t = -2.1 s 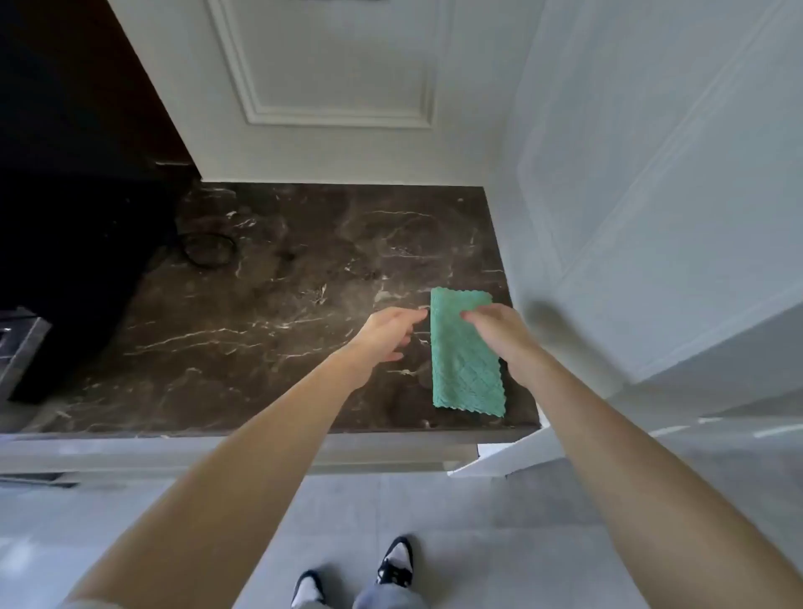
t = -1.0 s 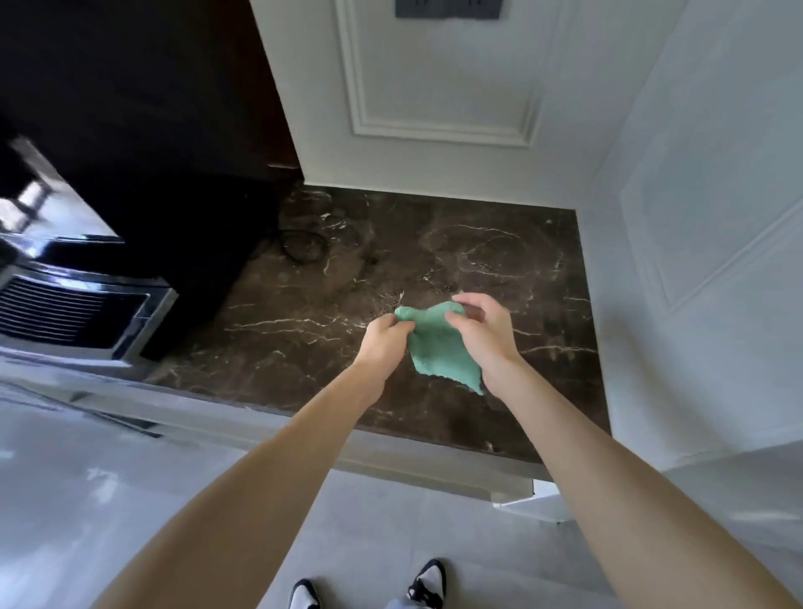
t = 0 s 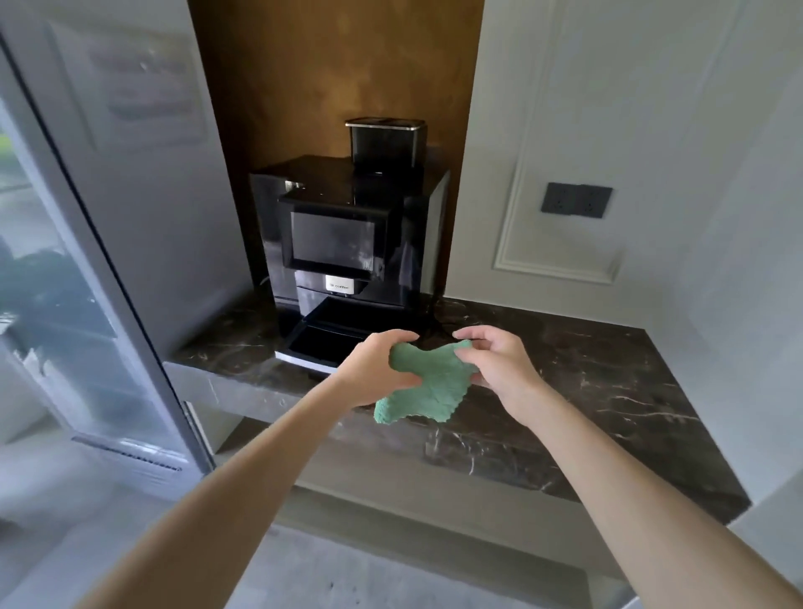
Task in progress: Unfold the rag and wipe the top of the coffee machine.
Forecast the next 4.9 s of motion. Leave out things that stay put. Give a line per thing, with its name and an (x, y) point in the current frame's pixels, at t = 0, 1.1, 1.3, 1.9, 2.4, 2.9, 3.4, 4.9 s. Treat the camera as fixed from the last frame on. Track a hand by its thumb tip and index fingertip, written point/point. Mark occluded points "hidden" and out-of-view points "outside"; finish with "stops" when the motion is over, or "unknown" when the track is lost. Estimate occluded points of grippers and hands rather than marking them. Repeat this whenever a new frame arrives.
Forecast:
green and grey rag: (427, 380) (183, 275) (172, 203) (268, 118) (340, 120) (342, 125) (339, 112) (360, 105)
left hand: (421, 381)/(417, 336) (172, 209)/(182, 228) (159, 140)/(172, 151) (248, 78)/(254, 83) (318, 86)/(320, 89) (342, 95)/(342, 107) (328, 88)/(325, 109) (316, 74)/(327, 70)
right hand: (457, 352)/(452, 338) (207, 231)/(207, 236) (191, 157)/(195, 164) (280, 97)/(275, 88) (340, 95)/(341, 102) (348, 89)/(339, 98) (358, 83)/(357, 91) (402, 73)/(395, 66)

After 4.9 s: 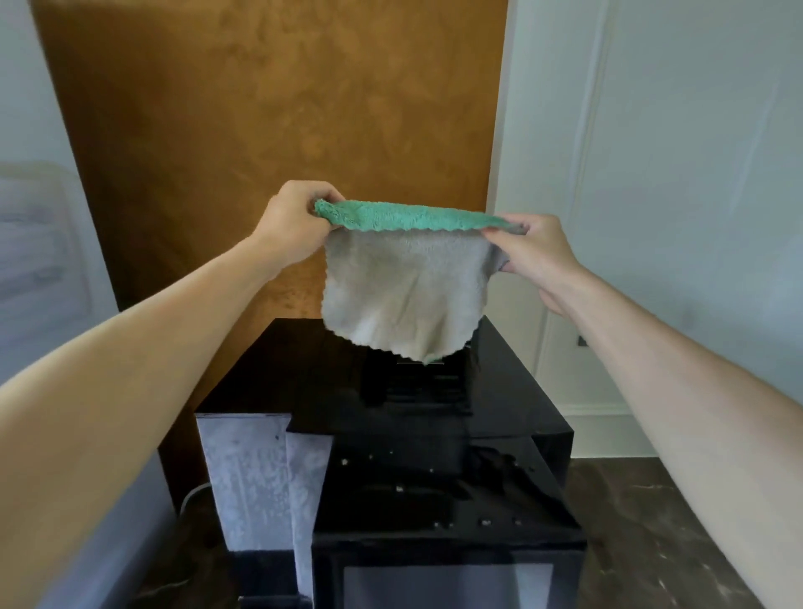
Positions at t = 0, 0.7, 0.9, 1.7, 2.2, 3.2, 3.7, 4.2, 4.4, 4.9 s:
green and grey rag: (406, 274) (418, 370) (431, 411) (442, 458) (427, 467) (439, 533) (441, 511) (422, 428) (417, 412) (413, 390)
left hand: (322, 229)/(345, 224) (364, 348)/(351, 377) (349, 381)/(345, 410) (354, 489)/(355, 481) (438, 402)/(441, 393) (439, 491)/(431, 443) (429, 482)/(424, 442) (421, 411)/(407, 380) (415, 395)/(402, 366) (411, 374)/(404, 352)
right hand: (479, 229)/(473, 221) (502, 374)/(479, 368) (522, 411)/(490, 408) (553, 492)/(523, 499) (427, 448)/(426, 395) (444, 543)/(447, 451) (460, 490)/(447, 430) (432, 422)/(427, 386) (425, 405)/(420, 374) (419, 381)/(413, 355)

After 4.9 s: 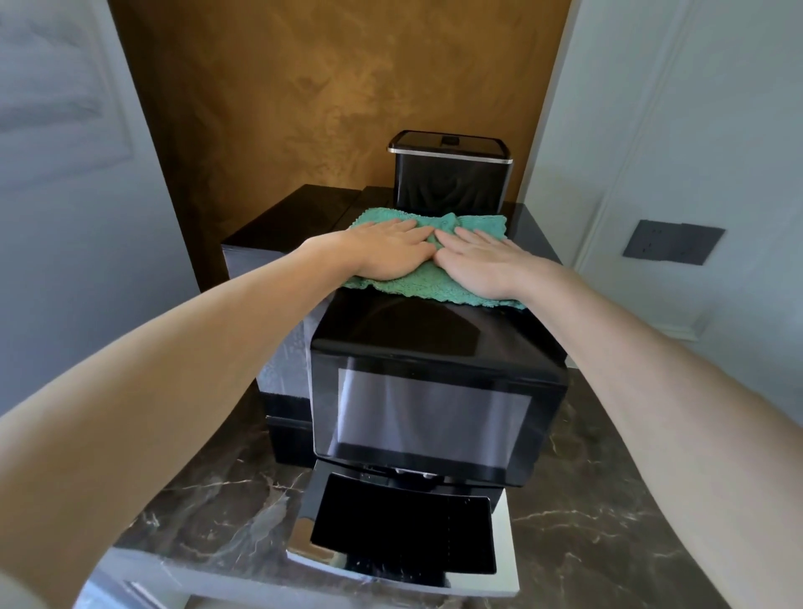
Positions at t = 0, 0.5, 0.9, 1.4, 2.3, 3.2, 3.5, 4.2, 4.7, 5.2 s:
green and grey rag: (432, 257) (431, 252) (433, 252) (436, 278) (421, 348) (318, 253) (319, 233) (314, 231) (304, 227) (306, 234)
left hand: (431, 240)/(429, 222) (431, 238)/(429, 224) (427, 251)/(426, 233) (423, 277)/(430, 259) (396, 322)/(418, 284) (309, 225)/(321, 208) (317, 206)/(328, 198) (298, 194)/(284, 201) (284, 171)/(270, 169) (290, 216)/(304, 196)
right hand: (437, 244)/(436, 224) (436, 239)/(436, 217) (440, 247)/(441, 224) (445, 274)/(445, 244) (428, 324)/(423, 280) (300, 227)/(320, 212) (304, 219)/(326, 203) stops

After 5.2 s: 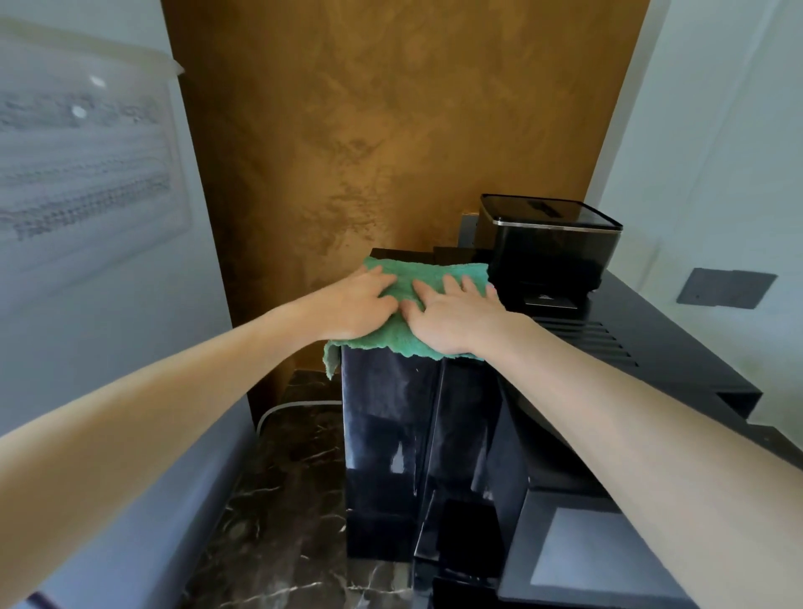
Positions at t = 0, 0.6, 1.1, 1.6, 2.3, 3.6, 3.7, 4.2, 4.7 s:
green and grey rag: (404, 310) (409, 285) (414, 270) (412, 267) (413, 300) (658, 364) (658, 358) (613, 315) (601, 302)
left hand: (392, 293)/(395, 268) (386, 281)/(401, 259) (393, 260)/(406, 247) (404, 253)/(400, 243) (401, 299)/(403, 275) (647, 377)/(652, 338) (644, 369)/(650, 330) (636, 309)/(615, 285) (621, 288)/(590, 265)
right hand: (405, 296)/(418, 276) (414, 277)/(414, 258) (414, 252)/(417, 240) (411, 251)/(417, 241) (415, 297)/(419, 275) (690, 353)/(657, 323) (692, 346)/(653, 318) (651, 309)/(624, 292) (620, 278)/(592, 265)

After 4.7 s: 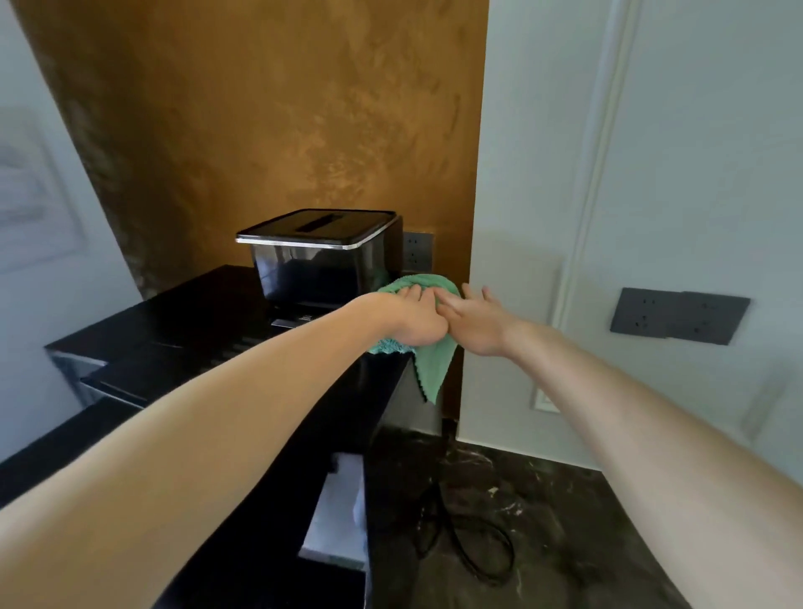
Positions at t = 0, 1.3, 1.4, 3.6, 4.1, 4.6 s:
green and grey rag: (424, 326) (425, 316) (422, 318) (215, 420) (287, 362) (284, 351)
left hand: (433, 311)/(422, 283) (454, 320)/(427, 275) (455, 333)/(425, 278) unknown
right hand: (435, 300)/(431, 283) (438, 288)/(427, 275) (435, 291)/(422, 281) (208, 424)/(239, 361) (288, 367)/(305, 323) (292, 357)/(305, 316)

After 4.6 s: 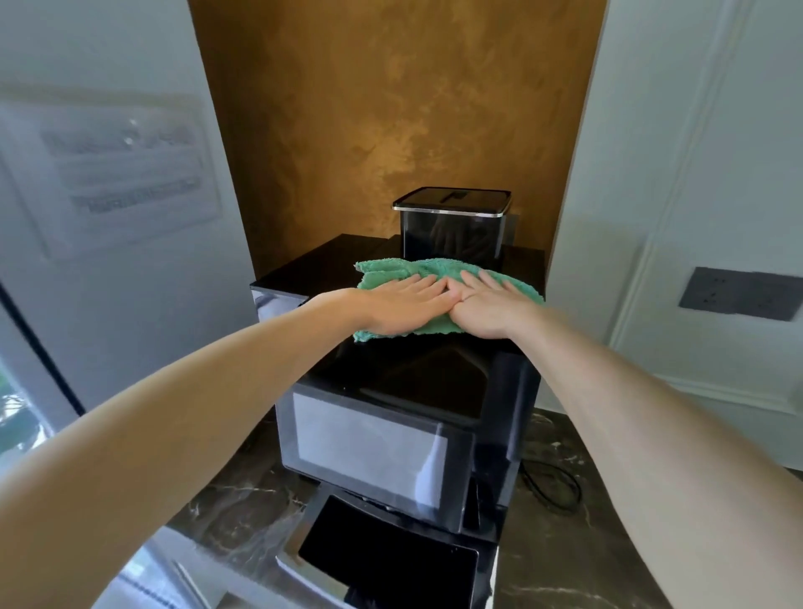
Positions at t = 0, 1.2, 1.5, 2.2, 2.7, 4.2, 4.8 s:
green and grey rag: (439, 296) (308, 406) (255, 405) (157, 424) (143, 405) (99, 402) (131, 415)
left hand: (433, 301)/(447, 277) (205, 472)/(329, 373) (212, 340)/(237, 358) (144, 391)/(176, 405) (107, 345)/(135, 369) (73, 316)/(78, 324) (65, 352)/(51, 362)
right hand: (448, 300)/(447, 271) (318, 390)/(347, 353) (242, 382)/(236, 405) (163, 377)/(165, 375) (180, 426)/(178, 397) (130, 476)/(180, 458) (193, 400)/(188, 370)

